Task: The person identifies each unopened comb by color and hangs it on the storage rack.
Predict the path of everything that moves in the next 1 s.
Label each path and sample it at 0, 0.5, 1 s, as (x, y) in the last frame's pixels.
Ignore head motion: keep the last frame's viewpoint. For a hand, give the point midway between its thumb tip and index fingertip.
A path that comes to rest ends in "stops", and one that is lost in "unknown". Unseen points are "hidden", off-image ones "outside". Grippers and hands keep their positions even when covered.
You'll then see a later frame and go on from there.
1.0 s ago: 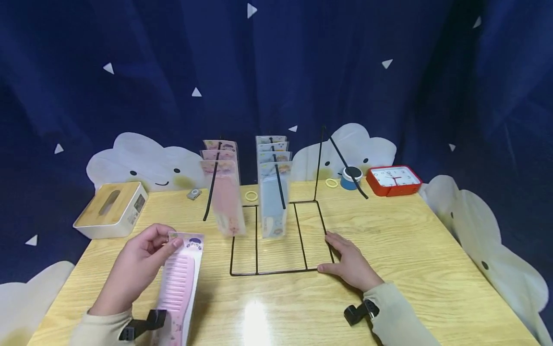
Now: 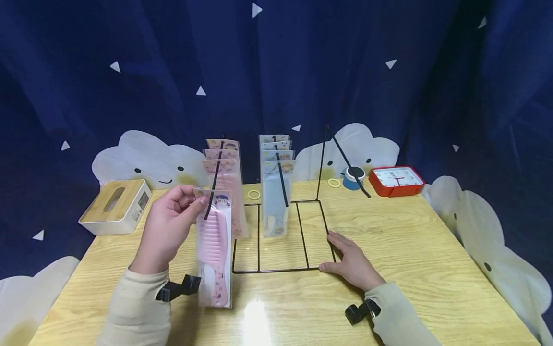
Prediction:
packaged pink comb: (215, 249) (223, 219) (232, 206)
left hand: (208, 198) (214, 177) (214, 182)

